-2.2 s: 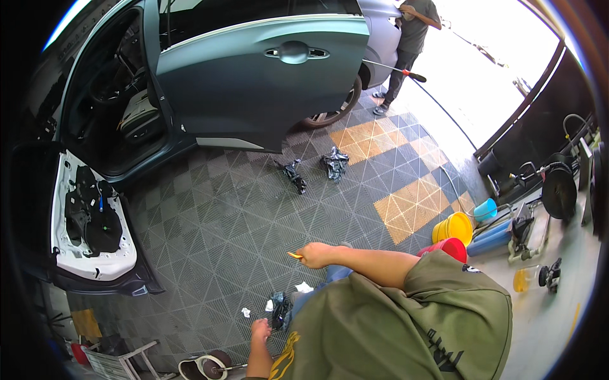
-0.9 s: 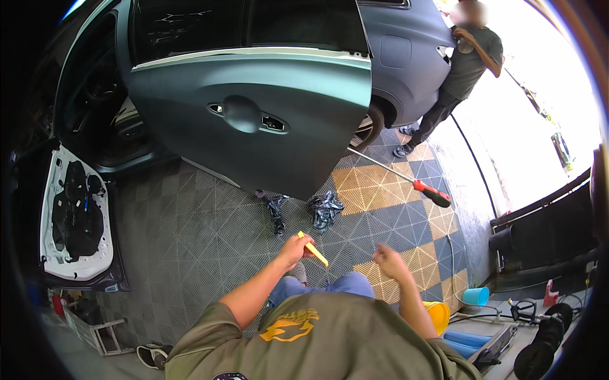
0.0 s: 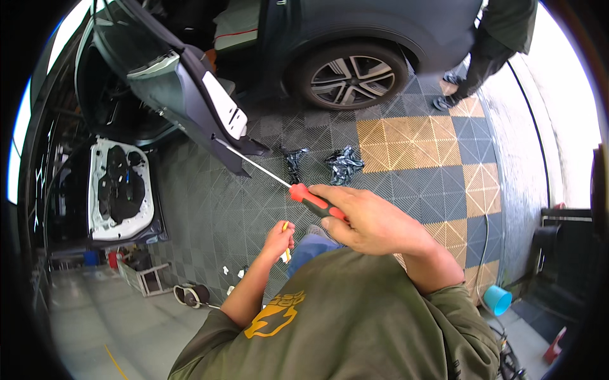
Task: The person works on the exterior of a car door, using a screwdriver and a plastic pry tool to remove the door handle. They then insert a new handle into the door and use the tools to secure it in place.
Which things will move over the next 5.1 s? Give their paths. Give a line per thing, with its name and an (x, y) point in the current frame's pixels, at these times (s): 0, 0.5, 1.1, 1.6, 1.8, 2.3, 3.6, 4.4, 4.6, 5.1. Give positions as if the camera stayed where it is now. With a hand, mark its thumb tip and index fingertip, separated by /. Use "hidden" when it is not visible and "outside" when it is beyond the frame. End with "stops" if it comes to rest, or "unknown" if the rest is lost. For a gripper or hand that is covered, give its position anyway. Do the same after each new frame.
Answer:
yellow plastic pry tool: (286, 243) (284, 253) (267, 259) (232, 252) (238, 255) (242, 251) (184, 260) (180, 254) (179, 257) (188, 259)
long screwdriver with red and black handle: (284, 183) (397, 194) (277, 253) (233, 247) (237, 249) (240, 245) (182, 253) (180, 245) (179, 245) (189, 245)
matte gray-green rear car door: (176, 95) (176, 95) (176, 95) (206, 102) (206, 118) (213, 119) (201, 104) stops
left hand: (292, 229)/(294, 228) (288, 251)/(286, 253) (260, 243)/(264, 244) (223, 239)/(227, 238) (232, 241)/(235, 240) (237, 238)/(240, 237) (181, 247)/(183, 245) (181, 243)/(183, 238) (181, 245)/(184, 241) (192, 249)/(196, 244)
right hand: (333, 223)/(318, 187) (454, 223)/(439, 204) (290, 253)/(285, 235) (228, 124)/(243, 104) (228, 124)/(248, 101) (228, 120)/(251, 103) (195, 122)/(209, 105) (191, 127)/(210, 108) (194, 121)/(205, 116) (195, 123)/(204, 116)

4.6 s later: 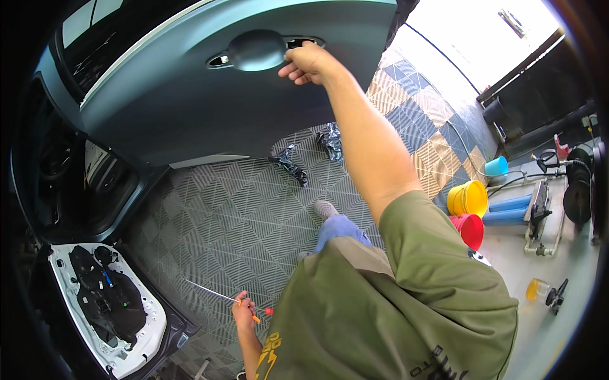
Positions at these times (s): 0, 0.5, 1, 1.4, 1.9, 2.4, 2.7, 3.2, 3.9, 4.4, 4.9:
yellow plastic pry tool: (253, 316) (263, 312) (233, 330) (219, 290) (209, 267) (222, 264) (229, 265) (226, 262) (211, 236) (312, 153) (345, 88)
long screwdriver with red and black handle: (243, 303) (252, 296) (228, 308) (220, 290) (210, 268) (223, 266) (232, 273) (230, 273) (210, 225) (360, 147) (394, 105)
left hand: (247, 300)/(245, 292) (261, 296)/(259, 288) (239, 313)/(238, 304) (227, 291)/(228, 283) (216, 268)/(217, 262) (229, 266)/(230, 260) (236, 268)/(237, 261) (230, 266)/(232, 259) (218, 220)/(221, 216) (322, 142)/(328, 118) (344, 78)/(363, 62)
right hand: (289, 57)/(289, 58) (295, 56)/(293, 55) (288, 59)/(286, 49) (320, 89)/(314, 80) (314, 99)/(311, 83) (302, 70)/(300, 55) (301, 67)/(301, 57) (299, 72)/(298, 66) (270, 169)/(267, 157) (394, 188)/(387, 161) (413, 136)/(409, 105)

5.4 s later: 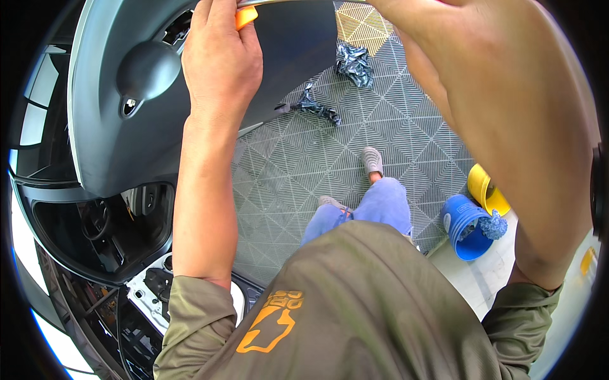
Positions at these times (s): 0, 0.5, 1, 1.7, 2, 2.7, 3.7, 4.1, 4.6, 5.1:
yellow plastic pry tool: (244, 17) (254, 27) (252, 36) (240, 19) (239, 20) (249, 19) (262, 22) (270, 25) (261, 17) (312, 145)
long screwdriver with red and black handle: (343, 2) (355, 14) (347, 25) (321, 2) (323, 2) (341, 7) (346, 23) (368, 31) (360, 13) (432, 164)
left hand: (250, 11)/outside (256, 17)/outside (257, 22)/outside (242, 10)/outside (240, 13)/outside (251, 11)/(252, 1) (261, 20)/(258, 6) (264, 21)/(264, 7) (260, 16)/(260, 1) (316, 127)/(304, 101)
right hand: (442, 53)/outside (472, 87)/(447, 32) (459, 78)/(431, 30) (429, 39)/outside (426, 36)/outside (442, 52)/(411, 2) (442, 88)/(415, 43) (454, 91)/(446, 64) (458, 72)/(447, 44) (509, 236)/(520, 197)

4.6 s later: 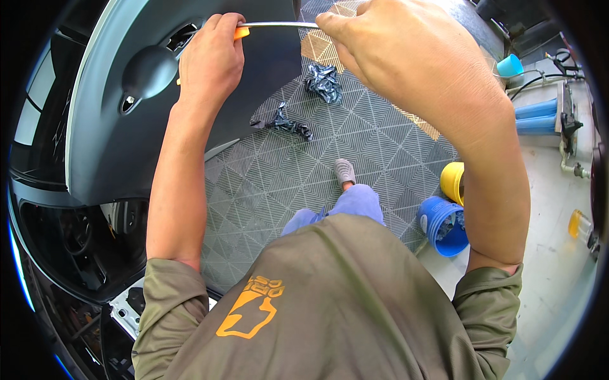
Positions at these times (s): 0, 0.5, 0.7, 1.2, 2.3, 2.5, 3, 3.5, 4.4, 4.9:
yellow plastic pry tool: (240, 33) (273, 115) (208, 170) (189, 252) (192, 38) (183, 33) (182, 35) (180, 37) (181, 33) (182, 31)
long screwdriver with red and black handle: (304, 25) (351, 102) (276, 100) (150, 282) (186, 250) (189, 247) (193, 242) (195, 239) (209, 250) (210, 253)
left hand: (239, 33)/(240, 22) (275, 101)/(267, 84) (220, 158)/(224, 163) (164, 252)/(184, 242) (197, 242)/(211, 246) (199, 239)/(213, 245) (203, 238)/(215, 244) (204, 236)/(214, 243) (214, 250)/(223, 257) (215, 254)/(224, 261)
right hand: (363, 45)/(355, 31) (429, 138)/(413, 94) (363, 168)/(345, 135) (204, 247)/(193, 242) (201, 58)/(211, 55) (211, 52)/(211, 52) (181, 35)/(189, 34) (186, 37)/(202, 34) (188, 33)/(204, 28) (200, 28)/(207, 27)

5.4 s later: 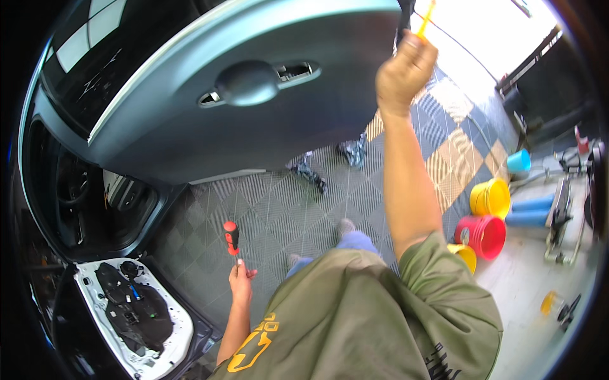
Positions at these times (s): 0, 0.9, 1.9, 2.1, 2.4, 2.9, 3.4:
yellow plastic pry tool: (425, 21) (420, 14) outside outside outside outside (291, 53)
long screwdriver with red and black handle: (236, 256) (251, 245) (238, 270) (240, 239) (254, 240) (261, 224) (269, 248)
matte gray-green rear car door: (233, 104) (215, 108) (224, 64) (220, 52) (228, 41) (209, 48) (201, 55)
left hand: (239, 261)/(245, 271) (250, 263)/(262, 267) (248, 273)/(261, 277) (250, 244)/(262, 250) (262, 245)/(275, 250) (268, 230)/(281, 236) (278, 252)/(291, 255)
right hand: (412, 39)/(408, 36) (416, 23)/(424, 21) outside outside outside outside (295, 61)/(297, 64)

